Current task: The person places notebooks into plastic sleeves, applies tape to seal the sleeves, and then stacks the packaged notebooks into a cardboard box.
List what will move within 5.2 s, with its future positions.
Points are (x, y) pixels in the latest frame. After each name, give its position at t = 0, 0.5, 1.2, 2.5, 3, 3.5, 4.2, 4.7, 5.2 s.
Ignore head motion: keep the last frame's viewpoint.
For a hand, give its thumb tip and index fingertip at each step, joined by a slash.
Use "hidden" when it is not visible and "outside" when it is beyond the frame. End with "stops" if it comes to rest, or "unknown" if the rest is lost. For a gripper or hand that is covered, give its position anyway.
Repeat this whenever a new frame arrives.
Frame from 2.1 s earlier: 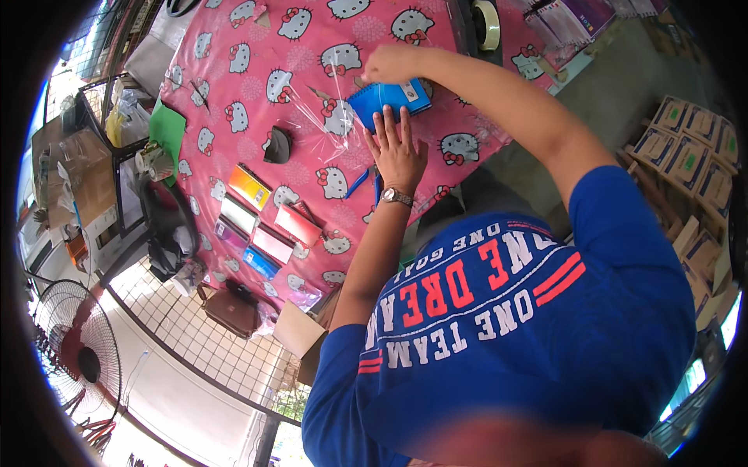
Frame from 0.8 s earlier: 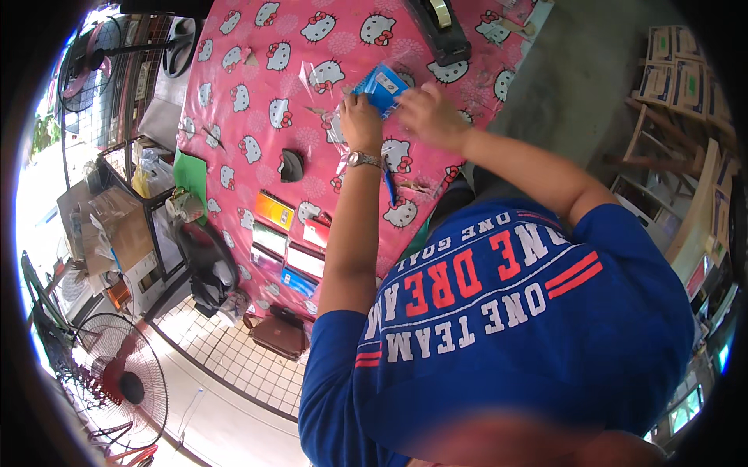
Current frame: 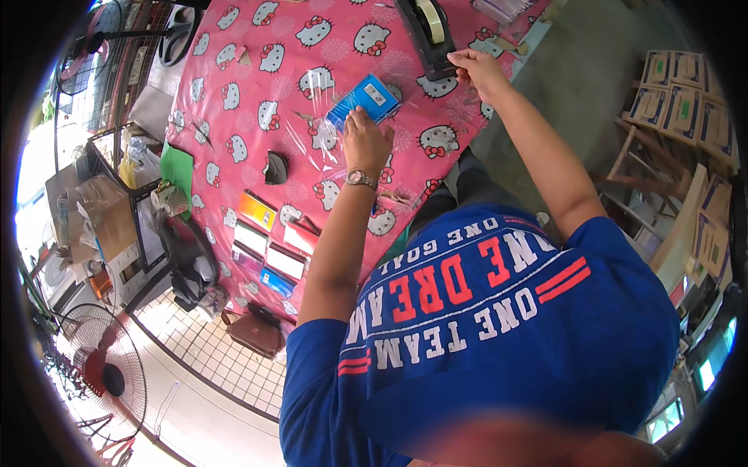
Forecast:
plastic-wrapped notebook bundle with blue and purple covers: (363, 104) (357, 109) (363, 109) (371, 125) (368, 131) (377, 130) (371, 125) stops
left hand: (371, 123)/(357, 110) (370, 130)/(363, 119) (337, 103)/(326, 110) (367, 148)/(357, 128) (345, 142)/(348, 118) (360, 130)/(357, 118) (369, 138)/(358, 134) (362, 134)/(353, 118) (363, 132)/(358, 119)
right hand: (449, 59)/(450, 63) (372, 118)/(376, 110) (364, 126)/(365, 134) (389, 120)/(369, 96) (386, 122)/(363, 99) (379, 119)/(371, 112) (412, 75)/(417, 66) (438, 102)/(439, 105) (440, 106)/(441, 111)

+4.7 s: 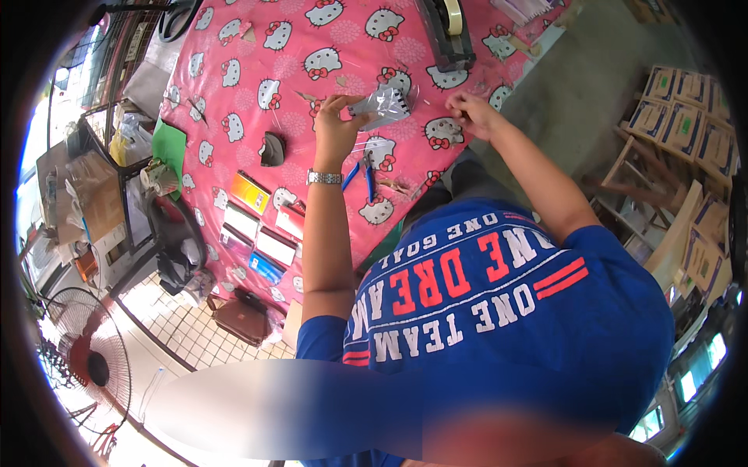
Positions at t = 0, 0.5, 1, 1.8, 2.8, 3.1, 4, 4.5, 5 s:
plastic-wrapped notebook bundle with blue and purple covers: (379, 109) (381, 110) (379, 110) (382, 108) (372, 125) (369, 125) stops
left hand: (369, 116)/(361, 99) (370, 115)/(366, 101) (369, 115)/(365, 103) (376, 116)/(365, 94) (361, 139)/(350, 121) (318, 139)/(316, 119) (357, 156)/(360, 129) (363, 136)/(355, 130) (355, 134)/(346, 115)
right hand: (449, 92)/(449, 95) (453, 96)/(453, 102) (463, 105)/(462, 109) (378, 100)/(399, 88) (378, 135)/(361, 98) (390, 94)/(373, 77) (397, 140)/(386, 128) (376, 115)/(379, 108) (472, 72)/(467, 74)

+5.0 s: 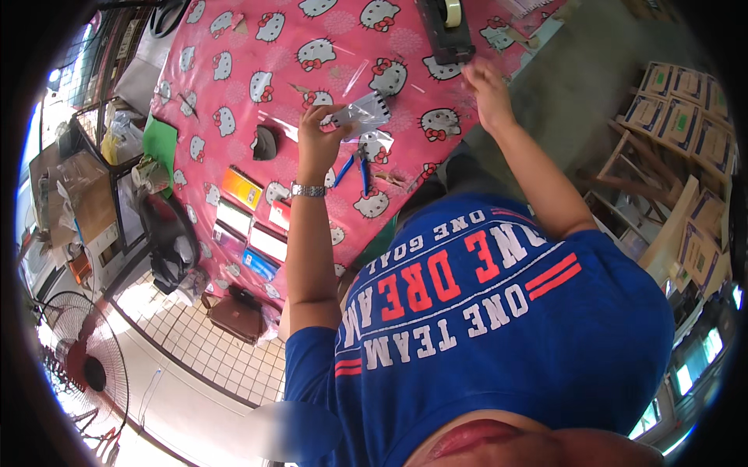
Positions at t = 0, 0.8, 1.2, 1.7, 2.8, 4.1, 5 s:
plastic-wrapped notebook bundle with blue and purple covers: (360, 114) (363, 113) (522, 4) hidden hidden hidden hidden
yellow-orange spiral notebook: (242, 187) (242, 187) (242, 187) (242, 187) (257, 179) (240, 212) (246, 207)
green spiral notebook: (234, 216) (234, 216) (234, 216) (234, 216) (248, 208) hidden hidden
purple spiral notebook: (229, 241) (229, 241) (229, 241) (229, 241) (237, 219) hidden hidden
red spiral notebook: (280, 215) (280, 215) (280, 215) (280, 215) (280, 215) (239, 203) (247, 201)
pink spiral notebook: (268, 242) (268, 242) (268, 242) (268, 242) (268, 242) (268, 242) (249, 189)
blue spiral notebook: (259, 264) (259, 264) (259, 264) (259, 264) (259, 264) (267, 260) (277, 248)
left hand: (350, 126)/(340, 106) (350, 127)/(344, 103) (370, 126)/(369, 100) (259, 212)/(253, 205) (242, 215)/(235, 222) (252, 260)/(250, 263) (278, 250)/(269, 253)
right hand: (469, 63)/(465, 65) (392, 113)/(367, 89) outside outside (245, 173)/(237, 154) (239, 190)/(222, 184) (255, 190)/(245, 165)

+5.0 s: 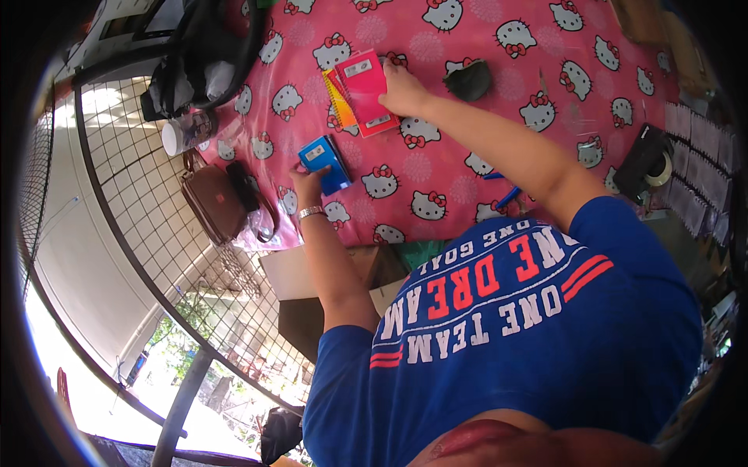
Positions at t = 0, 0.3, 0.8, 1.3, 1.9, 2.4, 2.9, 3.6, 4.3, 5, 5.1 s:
red spiral notebook: (358, 98) (354, 102) (367, 127) hidden hidden hidden hidden hidden hidden hidden hidden
blue spiral notebook: (325, 165) (328, 165) (356, 92) (505, 153) (551, 170) (554, 160) (542, 121) (550, 128) (543, 121) (546, 103) (547, 113)
blue-handled pliers: (505, 187) (505, 187) (505, 187) (505, 187) (505, 187) (505, 187) (499, 176) (479, 174) (476, 180) stops
clear plastic sleeve: hidden hidden hidden (579, 119) (579, 119) (579, 119) (579, 119) (562, 131) (555, 108) (544, 110) (544, 122)
left hand: (328, 168)/(309, 161) (325, 167)/(313, 161) (345, 97)/(331, 89) (503, 157)/(495, 119) (543, 165)/(547, 132) (533, 158)/(539, 135) (520, 195)/(525, 179) (512, 162)/(516, 159) (547, 156)/(540, 127) (556, 139)/(548, 118) (553, 147)/(550, 128)
right hand: (378, 96)/(388, 62) (371, 95)/(380, 75) (354, 90)/(363, 87) (524, 165)/(541, 129) (547, 166)/(570, 139) (571, 173)/(579, 134) (561, 125)/(555, 127) (569, 158)/(569, 155) (562, 113)/(557, 105) (516, 90)/(520, 96) (519, 98)/(520, 101)

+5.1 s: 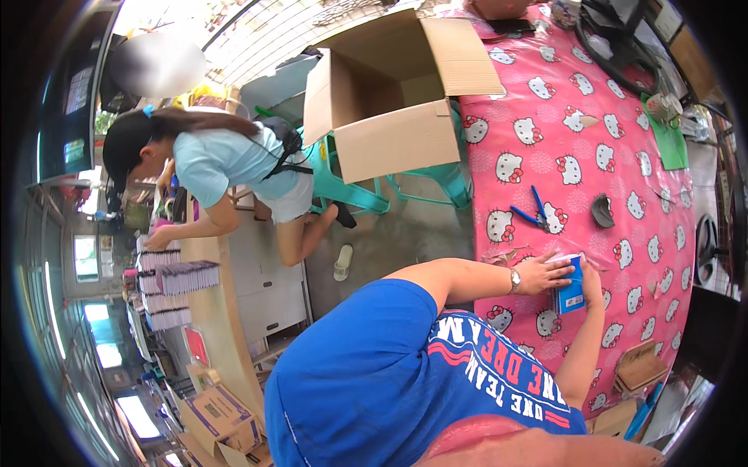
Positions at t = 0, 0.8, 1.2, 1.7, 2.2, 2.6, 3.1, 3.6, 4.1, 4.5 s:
blue spiral notebook: (569, 284) (532, 289) (533, 293) (530, 289) (527, 288) (527, 289) (526, 282) (524, 287) (522, 285) (534, 287)
clear plastic sleeve: (569, 278) (525, 282) (527, 285) (525, 286) (522, 281) (532, 278) (520, 277) (520, 285) (517, 283) (525, 281)
left hand: (547, 288)/(570, 281) (506, 293)/(525, 287) (504, 307)/(526, 294) (502, 302)/(525, 291) (500, 300)/(523, 288) (511, 300)/(526, 286) (521, 287)/(526, 282) (520, 286)/(539, 269) (515, 278)/(529, 263) (522, 293)/(524, 291)
right hand: (586, 256)/(574, 262) (543, 269)/(546, 272) (542, 271)/(545, 271) (539, 269)/(545, 267) (540, 264)/(555, 261) (565, 276)/(576, 268) (524, 298)/(527, 294) (516, 297)/(518, 294) (517, 297)/(518, 294) (523, 300)/(526, 295)

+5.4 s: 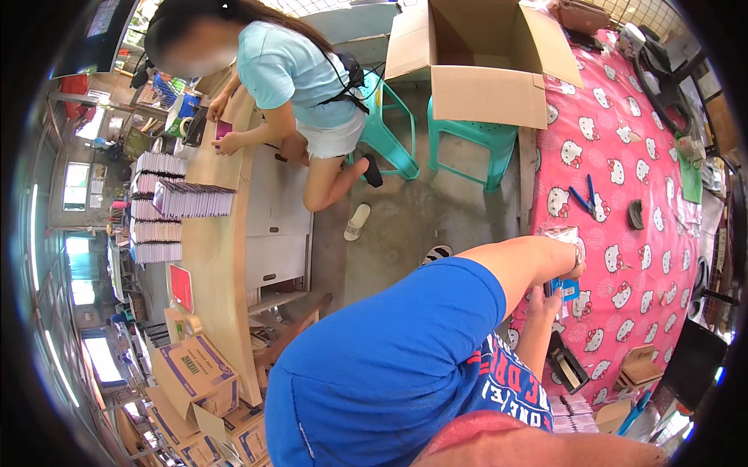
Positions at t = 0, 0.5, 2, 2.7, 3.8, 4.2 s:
blue spiral notebook: (565, 286) (570, 275) (566, 269) (562, 267) (557, 263) (554, 257)
clear plastic sleeve: (565, 277) (566, 270) (561, 267) (560, 267) (551, 260) (552, 256)
black tape dispenser: (566, 364) (566, 364) (566, 364) (566, 364) (566, 364) (587, 359)
left hand: (562, 278)/(565, 279) (555, 283)/(563, 269) (561, 286)/(560, 283) (553, 293)/(553, 287) (543, 277)/(554, 266) (539, 257)/(553, 253)
right hand: (559, 287)/(550, 274) (564, 285)/(557, 279) (533, 300)/(558, 280) (526, 297)/(549, 275) (552, 388)/(543, 373) (586, 384)/(580, 367)

